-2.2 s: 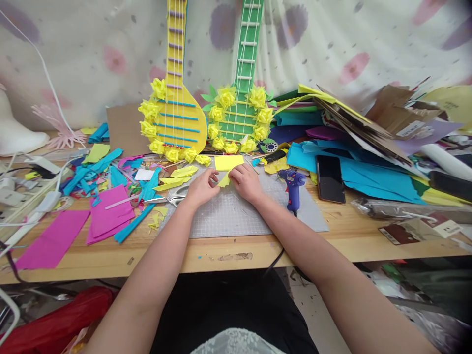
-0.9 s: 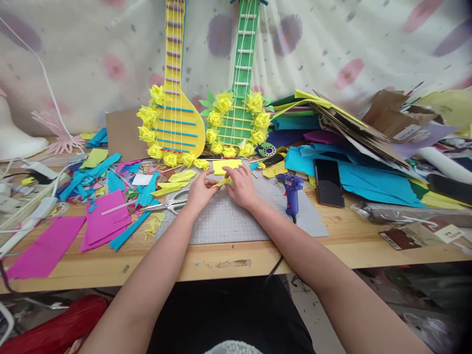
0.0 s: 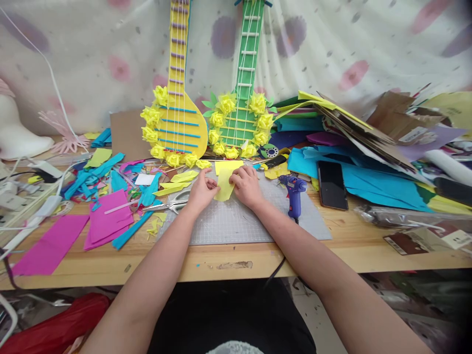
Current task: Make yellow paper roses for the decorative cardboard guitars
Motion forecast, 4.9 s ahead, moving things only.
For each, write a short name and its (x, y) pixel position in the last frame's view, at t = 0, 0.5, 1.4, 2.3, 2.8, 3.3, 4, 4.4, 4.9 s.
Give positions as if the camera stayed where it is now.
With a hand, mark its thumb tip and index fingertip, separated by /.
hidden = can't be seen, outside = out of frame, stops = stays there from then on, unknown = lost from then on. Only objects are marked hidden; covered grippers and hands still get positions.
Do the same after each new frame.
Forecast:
left hand: (220, 186)/(212, 170) (215, 183)/(214, 173) (216, 192)/(218, 190) (224, 191)/(222, 189) (203, 191)/(216, 181) (218, 188)/(220, 188) stops
right hand: (234, 182)/(229, 184) (227, 191)/(224, 193) (227, 188)/(228, 190) (231, 187)/(228, 184) (231, 187)/(228, 184) (237, 187)/(230, 185) (231, 189)/(230, 185) stops

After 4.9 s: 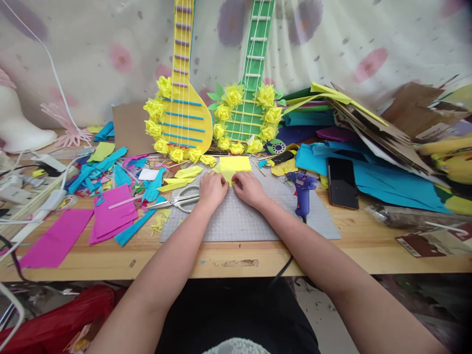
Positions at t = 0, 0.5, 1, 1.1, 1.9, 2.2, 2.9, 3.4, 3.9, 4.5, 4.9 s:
left hand: (226, 183)/(224, 185) (227, 182)/(228, 182) (223, 183)/(227, 182) (220, 184)/(227, 183) (212, 184)/(219, 174) (215, 185)/(221, 173) (222, 185)/(224, 174) (229, 186)/(230, 177) (219, 180)/(222, 176) (224, 188)/(226, 188) (224, 188)/(226, 188)

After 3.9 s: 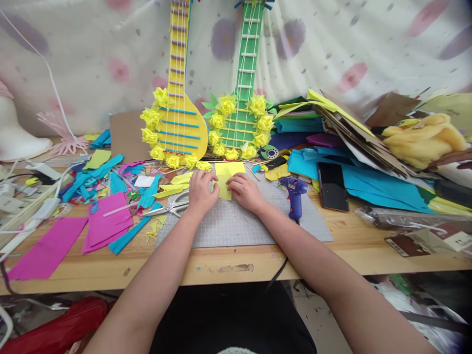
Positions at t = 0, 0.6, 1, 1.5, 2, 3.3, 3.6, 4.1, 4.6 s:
left hand: (215, 185)/(218, 182) (220, 194)/(222, 194) (220, 194)/(221, 194) (225, 192)/(222, 192) (226, 192)/(225, 190) (211, 190)/(221, 184) (220, 189)/(223, 190) (224, 187)/(226, 180) (226, 186)/(226, 180)
right hand: (234, 189)/(227, 192) (230, 190)/(229, 189) (231, 190)/(229, 185) (231, 190)/(229, 189) (231, 191)/(228, 186) (234, 190)/(230, 190) (236, 188)/(231, 187) (231, 188)/(231, 182) (230, 188)/(231, 181)

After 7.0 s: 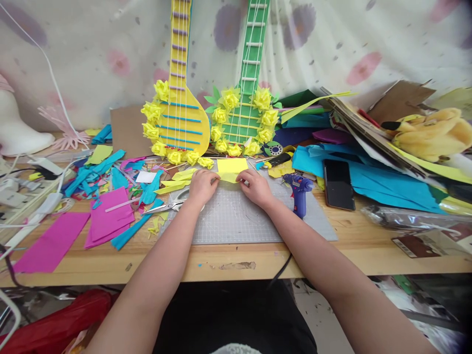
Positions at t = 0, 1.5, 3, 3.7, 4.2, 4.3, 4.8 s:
left hand: (217, 181)/(220, 179) (222, 189)/(227, 178) (226, 184)/(224, 185) (212, 181)/(220, 175) (226, 183)/(226, 173) (225, 184)/(229, 175) (220, 180)/(225, 176)
right hand: (242, 182)/(236, 181) (240, 187)/(232, 182) (238, 185)/(232, 180) (243, 186)/(234, 179) (251, 180)/(247, 170) stops

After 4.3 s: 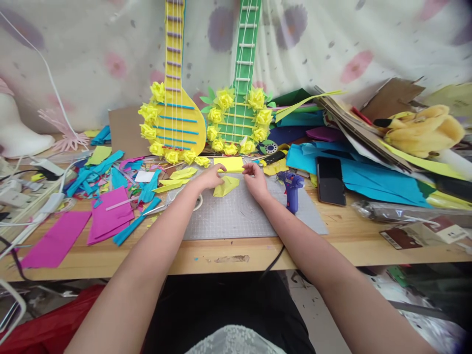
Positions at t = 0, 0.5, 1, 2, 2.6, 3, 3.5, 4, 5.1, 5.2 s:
small folded yellow paper: (226, 186) (222, 184) (223, 175) (222, 180) stops
left hand: (221, 182)/(225, 173) (216, 178)/(221, 174) (223, 182)/(219, 169) (213, 182)/(213, 173) (216, 181)/(212, 170) (217, 180)/(213, 171) (217, 179)/(219, 180) stops
right hand: (247, 177)/(244, 168) (246, 177)/(242, 168) (232, 181)/(227, 173) (232, 184)/(230, 179) (233, 182)/(230, 178) (233, 182)/(230, 178) (231, 182)/(227, 183) (232, 184)/(228, 182) (232, 176)/(230, 178) (229, 176)/(229, 177)

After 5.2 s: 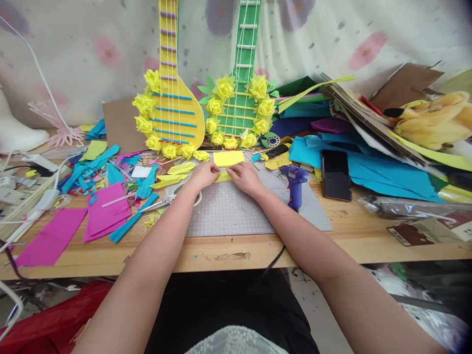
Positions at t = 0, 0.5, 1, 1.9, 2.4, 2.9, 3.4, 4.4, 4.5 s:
left hand: (218, 175)/(219, 174) (215, 179)/(219, 178) (221, 181)/(219, 177) (233, 177)/(228, 174) (234, 176)/(227, 174) (236, 180)/(228, 177) stops
right hand: (229, 171)/(229, 172) (235, 177)/(230, 175) (229, 178)/(229, 176) (236, 162)/(241, 156) (230, 170)/(237, 161) (228, 172)/(233, 161) (229, 168)/(236, 160) (239, 158)/(243, 158) (238, 157)/(241, 159)

